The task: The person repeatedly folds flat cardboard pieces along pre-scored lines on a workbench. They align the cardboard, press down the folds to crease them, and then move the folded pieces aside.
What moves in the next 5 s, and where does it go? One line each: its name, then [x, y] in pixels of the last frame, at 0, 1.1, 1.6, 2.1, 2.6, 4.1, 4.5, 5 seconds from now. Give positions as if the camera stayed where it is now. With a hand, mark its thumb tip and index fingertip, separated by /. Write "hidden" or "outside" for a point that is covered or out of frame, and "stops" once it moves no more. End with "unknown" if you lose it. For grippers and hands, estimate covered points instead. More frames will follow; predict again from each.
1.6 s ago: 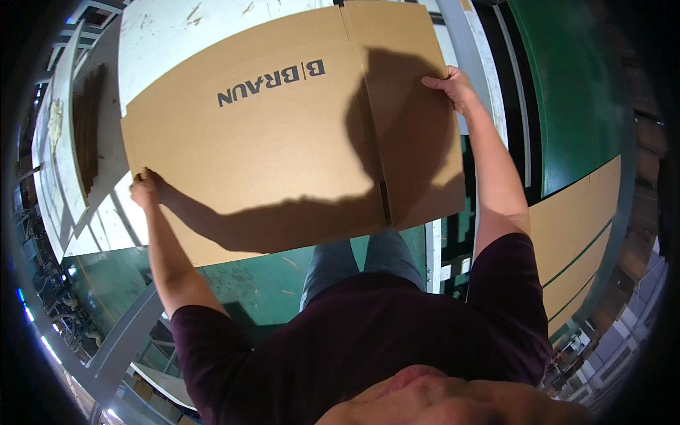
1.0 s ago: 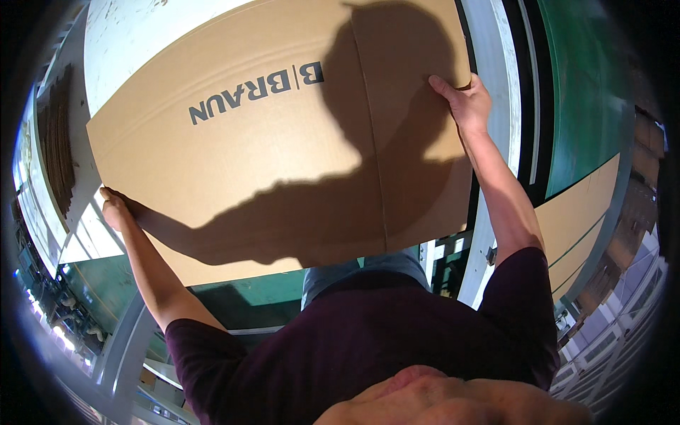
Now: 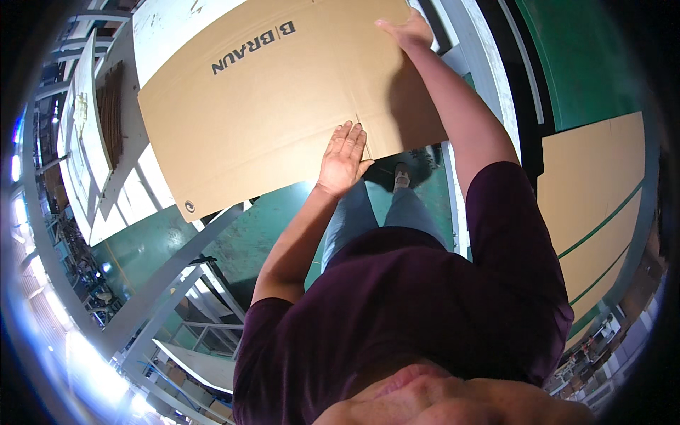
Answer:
brown B|BRAUN cardboard blank: [292, 101] [300, 90] [300, 90] [300, 90] [300, 90] hidden hidden hidden
brown B|BRAUN cardboard blank: [590, 181] [615, 169] [582, 155] [568, 120] [344, 89] [276, 94] [269, 92] [284, 86]
left hand: [371, 163]/[363, 133] [348, 145]/[347, 118] [355, 146]/[352, 119] [354, 153]/[351, 125] [364, 155]/[361, 136] [361, 162]/[361, 154] [362, 166]/[357, 157] [358, 161]/[356, 149]
right hand: [374, 27]/[401, 13] [581, 235]/[595, 226] [605, 234]/[610, 247] [558, 169]/[559, 165] [360, 170]/[351, 161] [362, 111]/[360, 90] [381, 79]/[414, 46] [374, 59]/[407, 35]

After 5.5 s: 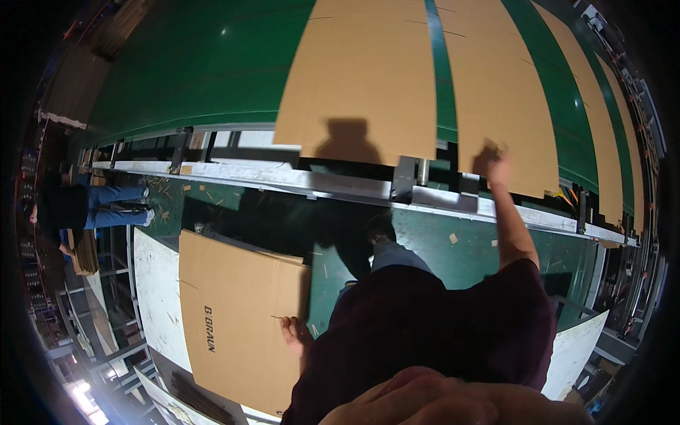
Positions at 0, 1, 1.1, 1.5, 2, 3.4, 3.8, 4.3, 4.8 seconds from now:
brown B|BRAUN cardboard blank: [499, 96] [370, 79] [331, 117] [254, 153] [206, 308] [235, 350] [238, 346] [240, 342] [253, 326]
left hand: [295, 323]/[288, 319] [298, 319]/[293, 315] [299, 318]/[293, 314] [302, 321]/[296, 317] [304, 319]/[297, 313] [310, 309]/[297, 305] [306, 307]/[299, 303] [316, 306]/[296, 300] [251, 368]/[239, 376]
right hand: [490, 156]/[497, 147] outside [445, 11]/[460, 4] [335, 129]/[337, 126] [275, 290]/[267, 285] [251, 198]/[240, 188] [264, 291]/[259, 284] [242, 287]/[226, 279] [253, 304]/[231, 288]

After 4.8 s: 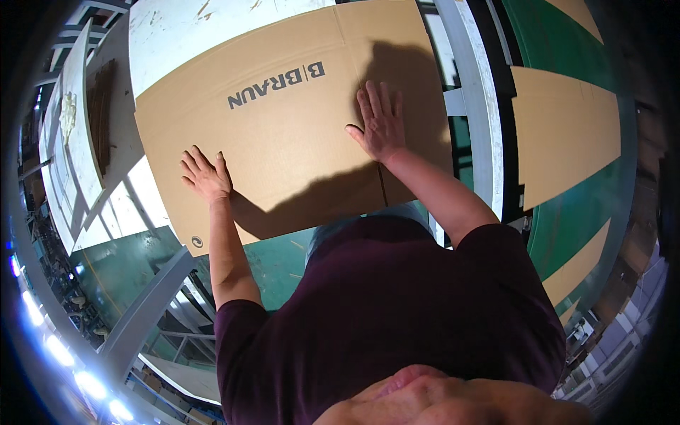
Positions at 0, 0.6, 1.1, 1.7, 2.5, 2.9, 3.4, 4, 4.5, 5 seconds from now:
brown B|BRAUN cardboard blank: [579, 260] [579, 260] [579, 260] [579, 260] [588, 87] [637, 107] [517, 27] [563, 46] [316, 178] [332, 161]
left hand: [221, 154]/[194, 147] [287, 143]/[262, 120] [370, 160]/[380, 128] [379, 188]/[384, 158] [360, 204]/[365, 182] [357, 205]/[361, 181] [360, 204]/[363, 181] [371, 199]/[374, 175] [375, 189]/[373, 173] [357, 233]/[360, 223]
right hand: [349, 128]/[361, 92] [391, 91]/[420, 67] [420, 68]/[421, 74] [401, 78]/[425, 65] [522, 112]/[527, 102] [621, 126]/[627, 120] [492, 71]/[484, 81] [487, 45]/[485, 34] [366, 207]/[360, 194] [438, 164]/[442, 149]

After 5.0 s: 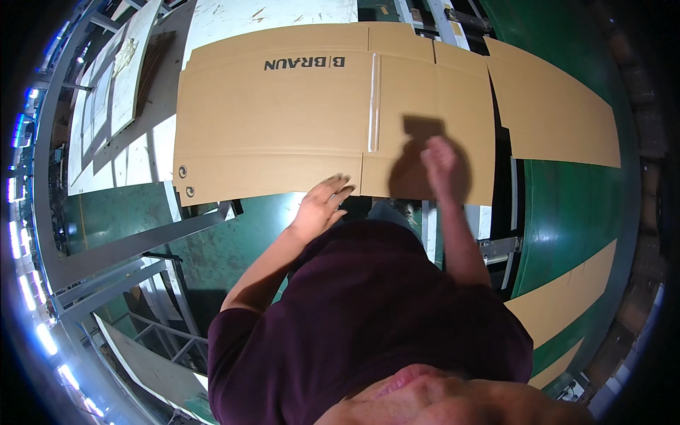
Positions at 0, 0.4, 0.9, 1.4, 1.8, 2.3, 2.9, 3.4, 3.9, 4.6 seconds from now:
brown B|BRAUN cardboard blank: [329, 117] [339, 114] [311, 113] [310, 110] [308, 113] [307, 111] [307, 111] [307, 111] [307, 111] hidden
brown B|BRAUN cardboard blank: [552, 106] [552, 106] [552, 106] [552, 106] [552, 106] [552, 106] [583, 101] [511, 100] [515, 71] [340, 117]
left hand: [342, 207]/[346, 195] [358, 194]/[362, 180] [360, 194]/[361, 179] [358, 194]/[354, 172] [358, 191]/[357, 170] [353, 196]/[360, 174] [347, 195]/[354, 173] [344, 194]/[353, 172] [358, 185]/[362, 170] [319, 225]/[320, 219]
right hand: [426, 153]/[432, 144] [488, 142]/[489, 130] [371, 150]/[376, 127] [368, 193]/[363, 173] [364, 191]/[361, 168] [464, 157]/[481, 139] [553, 130]/[562, 118] [528, 161]/[527, 171] [527, 129]/[526, 126] [302, 190]/[296, 197]

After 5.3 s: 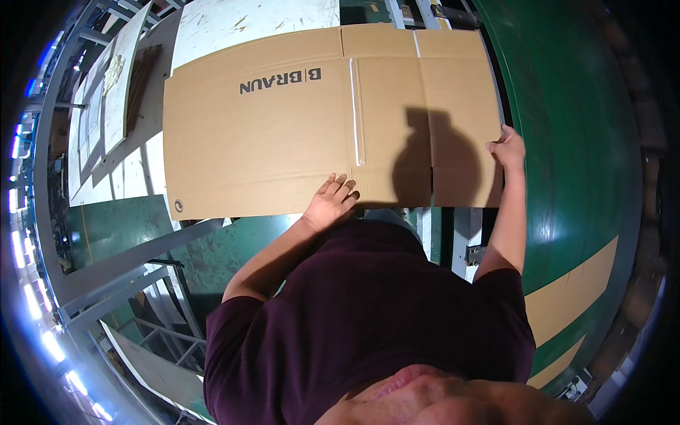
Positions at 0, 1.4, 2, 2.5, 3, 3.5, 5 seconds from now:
brown B|BRAUN cardboard blank: [319, 127] [305, 134] [302, 141] [296, 122] [291, 120] [314, 114] [314, 114]
brown B|BRAUN cardboard blank: [568, 292] [568, 292] [568, 292] [568, 292] [568, 292] [546, 122] [429, 54]
left hand: [351, 207]/[357, 194] [168, 138]/[163, 143] [152, 141]/[153, 160] [264, 149]/[257, 134] [361, 209]/[362, 186] [348, 210]/[355, 183] [351, 212]/[358, 185]
right hand: [484, 143]/[495, 126] [407, 101]/[424, 90] [395, 100]/[411, 89] [394, 95]/[418, 89] [394, 93]/[415, 85] [514, 176]/[519, 165] [398, 126]/[386, 115]

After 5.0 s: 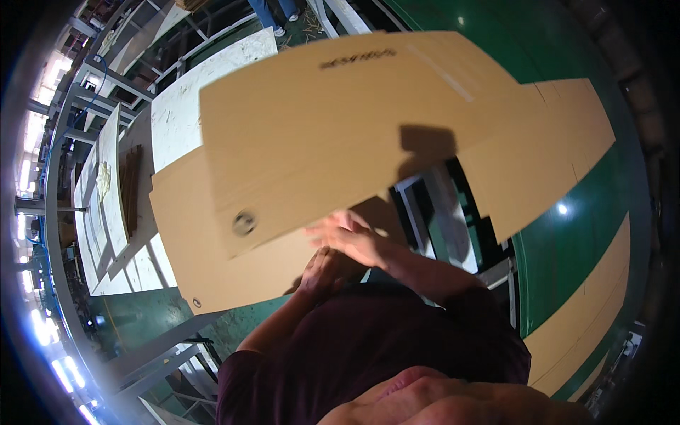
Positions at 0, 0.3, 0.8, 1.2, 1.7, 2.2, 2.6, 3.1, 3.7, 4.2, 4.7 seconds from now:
brown B|BRAUN cardboard blank: [351, 127] [317, 200] [276, 230] [278, 225] [266, 219] [265, 212] [262, 214] [273, 210] stops
brown B|BRAUN cardboard blank: [579, 303] [579, 303] [579, 303] [579, 303] [579, 303] [579, 303] [579, 303] [579, 303] [478, 46] [487, 49] [416, 23]
left hand: [341, 280]/[339, 256] [349, 276]/[343, 261] [321, 303]/[322, 290] [334, 279]/[333, 269] [339, 278]/[334, 261] [338, 279]/[332, 258] [342, 282]/[337, 258] [342, 277]/[335, 253] [328, 289]/[324, 264] [331, 285]/[325, 261] [323, 285]/[323, 263]
right hand: [346, 207]/[337, 195] [351, 249]/[354, 235] [377, 245]/[380, 236] [432, 188]/[429, 173] [333, 220]/[337, 209] [360, 152]/[371, 145] [374, 141]/[383, 149] [358, 163]/[378, 144] [450, 88]/[450, 81] [561, 23]/[564, 26] [420, 75]/[421, 75]

